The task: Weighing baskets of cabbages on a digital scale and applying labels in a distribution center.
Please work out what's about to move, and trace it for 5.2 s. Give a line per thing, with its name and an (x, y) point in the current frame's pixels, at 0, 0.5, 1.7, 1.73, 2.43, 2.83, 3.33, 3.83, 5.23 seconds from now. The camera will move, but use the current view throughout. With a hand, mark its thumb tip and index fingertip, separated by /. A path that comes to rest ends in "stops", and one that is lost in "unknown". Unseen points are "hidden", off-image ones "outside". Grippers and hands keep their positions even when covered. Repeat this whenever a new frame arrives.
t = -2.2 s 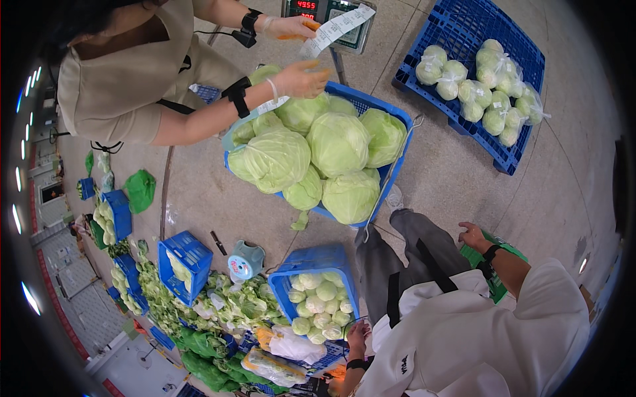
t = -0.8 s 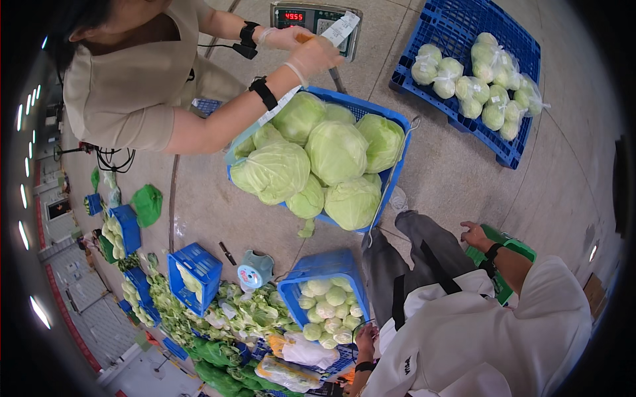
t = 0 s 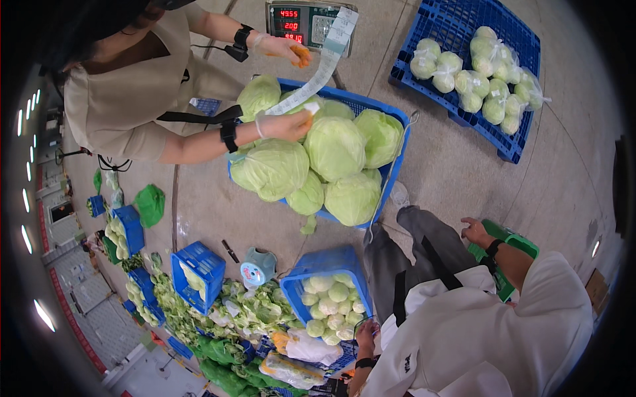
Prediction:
left hand: (370, 322)/(372, 322) (372, 321)/(374, 321) (378, 322)/(380, 321) (378, 322)/(380, 321) (375, 320)/(378, 319) (349, 322)/(353, 322) (329, 319)/(333, 318) (317, 315)/(321, 315) (320, 315)/(324, 314)
right hand: (465, 233)/(463, 221) (464, 233)/(461, 220) (467, 231)/(465, 219) (468, 231)/(465, 218) (462, 233)/(462, 220) (446, 253)/(448, 240) (436, 273)/(439, 257) (427, 279)/(432, 267) (430, 273)/(432, 261)

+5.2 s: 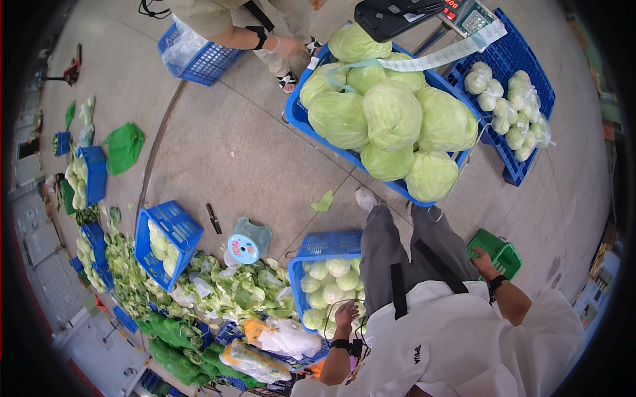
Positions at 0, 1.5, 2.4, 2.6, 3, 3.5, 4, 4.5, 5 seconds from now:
left hand: (352, 303)/(354, 303) (338, 293)/(339, 293) (342, 281)/(342, 280) (355, 285)/(353, 284) (380, 294)/(377, 290) (391, 293)/(386, 288) (388, 291)/(383, 287) (387, 291)/(384, 288) (369, 300)/(367, 297)
right hand: (471, 260)/(472, 249) (463, 269)/(466, 260) (477, 241)/(479, 231) (486, 233)/(486, 223) (494, 220)/(493, 209) (497, 210)/(495, 200) (498, 211)/(495, 203) (494, 207)/(491, 199) (467, 167)/(463, 162)

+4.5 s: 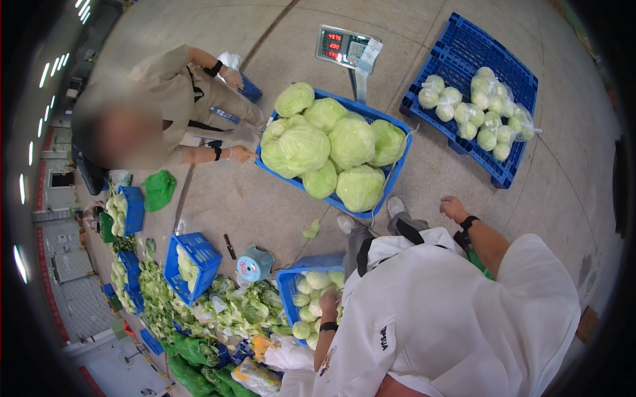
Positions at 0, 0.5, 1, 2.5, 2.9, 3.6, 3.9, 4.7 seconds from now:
left hand: (335, 289)/(335, 287) (321, 296)/(323, 296) (330, 297)/(332, 297) (354, 279)/(357, 281) (354, 285)/(356, 285) (352, 292)/(354, 293) (350, 290)/(351, 291) (353, 286)/(351, 284)
right hand: (442, 207)/(441, 200) (398, 174)/(400, 171) (395, 168)/(395, 171) (446, 212)/(445, 213) (447, 224)/(446, 224) (446, 230)/(445, 230) (446, 231)/(446, 231) (445, 225)/(444, 225)

